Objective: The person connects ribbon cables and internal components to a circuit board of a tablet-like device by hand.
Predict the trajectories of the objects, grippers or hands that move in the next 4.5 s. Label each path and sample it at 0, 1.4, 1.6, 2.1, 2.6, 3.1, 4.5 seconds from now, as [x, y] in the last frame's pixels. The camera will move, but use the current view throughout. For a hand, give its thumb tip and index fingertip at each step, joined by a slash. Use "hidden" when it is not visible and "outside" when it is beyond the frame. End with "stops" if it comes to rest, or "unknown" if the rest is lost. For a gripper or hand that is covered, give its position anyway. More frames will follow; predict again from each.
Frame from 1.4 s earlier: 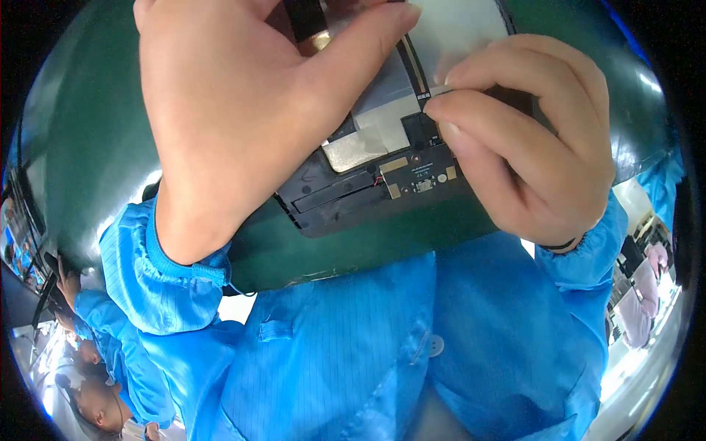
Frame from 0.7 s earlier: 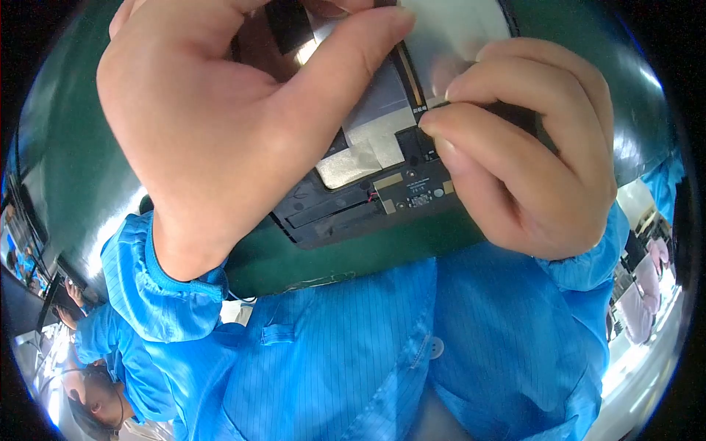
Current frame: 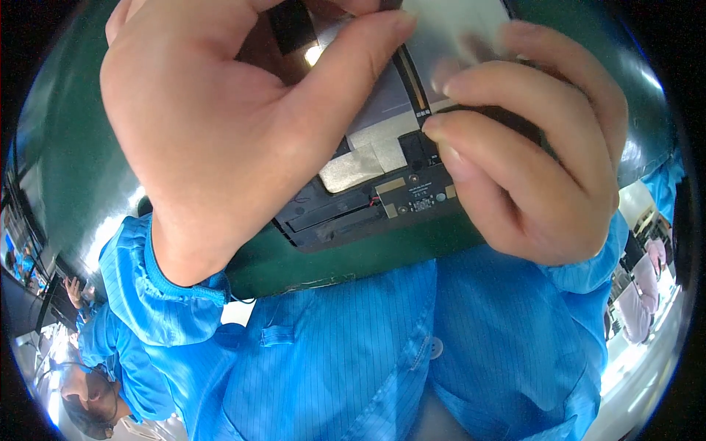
open tablet chassis: [381, 112] outside outside hidden hidden hidden hidden
left hand: [308, 1]/outside [331, 181]/[206, 67] [274, 151]/[159, 66] unknown
right hand: [486, 168]/[464, 162] [477, 45]/outside unknown

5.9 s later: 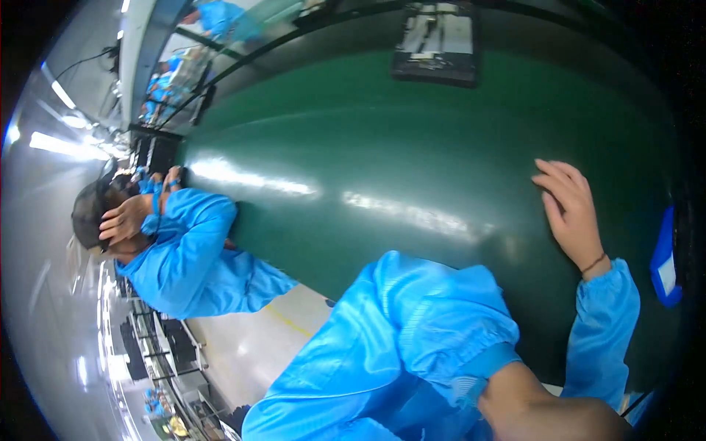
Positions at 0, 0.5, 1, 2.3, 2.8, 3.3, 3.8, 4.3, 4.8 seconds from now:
right hand: [550, 196]/[541, 181] [568, 191]/[556, 175] [570, 189]/[557, 174] [549, 197]/[540, 183] [541, 208]/[535, 192] [504, 266]/[498, 255] stops

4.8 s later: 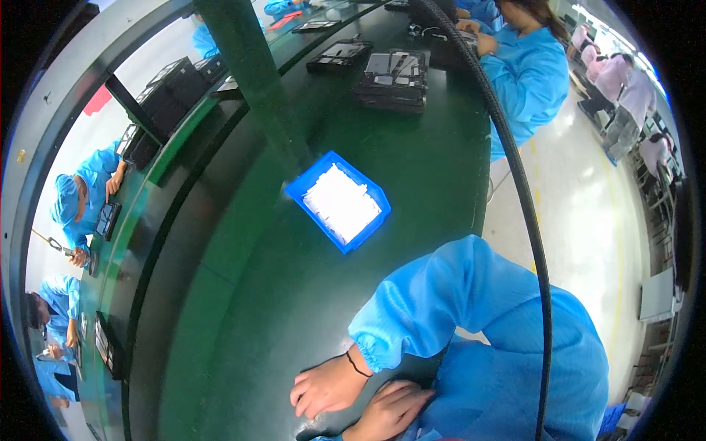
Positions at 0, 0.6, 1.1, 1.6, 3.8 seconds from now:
left hand: [423, 402]/[433, 390] [424, 403]/[435, 390] [427, 401]/[436, 387] [432, 392]/[440, 377] unknown
right hand: [325, 411]/[317, 417] [328, 413]/[320, 418] [332, 412]/[320, 417] [340, 398]/[325, 406] [352, 438]/[348, 434]

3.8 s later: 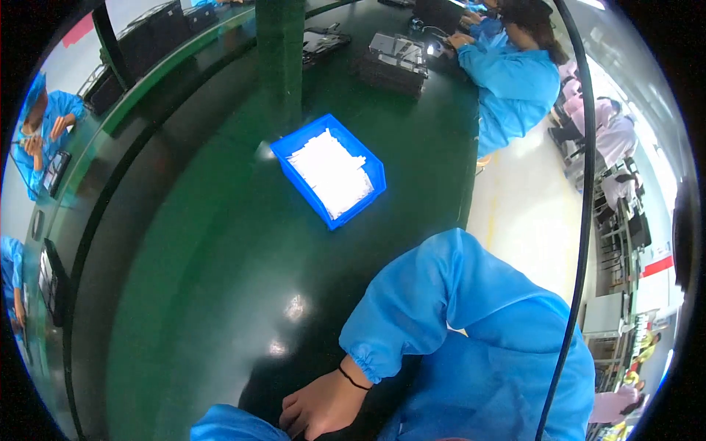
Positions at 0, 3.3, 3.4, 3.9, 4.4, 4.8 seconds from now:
right hand: [325, 436]/[319, 432] [319, 436]/[313, 434] [318, 436]/[313, 436] [321, 436]/[315, 435] [304, 438]/[299, 437] [299, 433]/[292, 434]

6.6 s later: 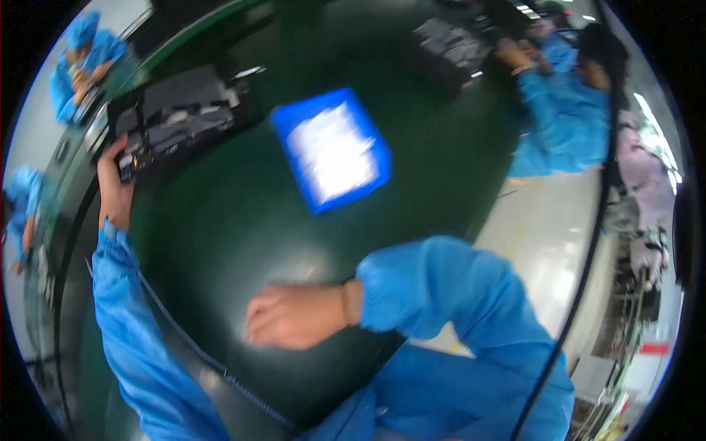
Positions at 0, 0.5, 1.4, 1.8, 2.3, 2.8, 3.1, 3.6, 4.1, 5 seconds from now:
open tablet chassis: [176, 119] [257, 192] [267, 201] stops
wide black ribbon cable with gold bands: hidden [242, 205] [254, 239] [255, 231] [268, 285] [271, 293] [279, 296] [286, 296] [302, 311] [280, 229]
left hand: [123, 137]/[129, 134] [193, 153]/[201, 135] [258, 218]/[245, 216] [255, 218]/[232, 209] [253, 276]/[261, 274] [268, 291]/[267, 286] [272, 298]/[280, 296] [280, 298]/[286, 301] [283, 312]/[297, 306] [257, 222]/[241, 220]
right hand: [275, 344]/[267, 343] [355, 134]/[337, 142] [300, 180]/[282, 188] [280, 194]/[260, 154] [264, 260]/[255, 256] [269, 268]/[261, 259] [273, 271]/[268, 268] [278, 266]/[280, 263] [283, 156]/[287, 156] [319, 264]/[306, 255]

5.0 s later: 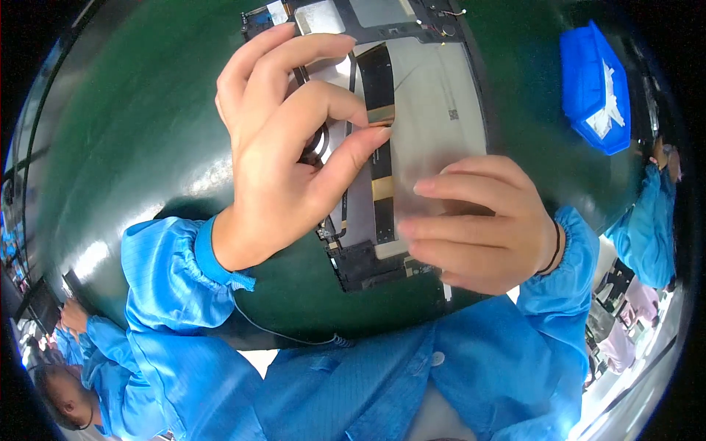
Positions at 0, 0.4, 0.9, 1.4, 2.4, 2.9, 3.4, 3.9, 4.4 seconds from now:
wide black ribbon cable with gold bands: [381, 149] [385, 151] [377, 138] [269, 128] stops
narrow black ribbon cable: [346, 165] [346, 165] [346, 165] [346, 165] [303, 249] [314, 261] [282, 219] [261, 206] [259, 223]
left hand: [364, 131]/[342, 117] [381, 129]/[372, 114] [353, 112]/[333, 64] [293, 168]/[311, 181] [304, 264]/[322, 268] [309, 278]/[326, 294] [303, 230]/[293, 227] [288, 210]/[280, 205] [295, 224]/[296, 217]
right hand: [436, 267]/[424, 241] [439, 317]/[410, 250] [439, 274]/[391, 178] [454, 237]/[439, 253] [339, 270]/[326, 248] [360, 190]/[363, 183] [613, 77]/[627, 75] [453, 164]/[450, 155] [433, 159]/[432, 159]

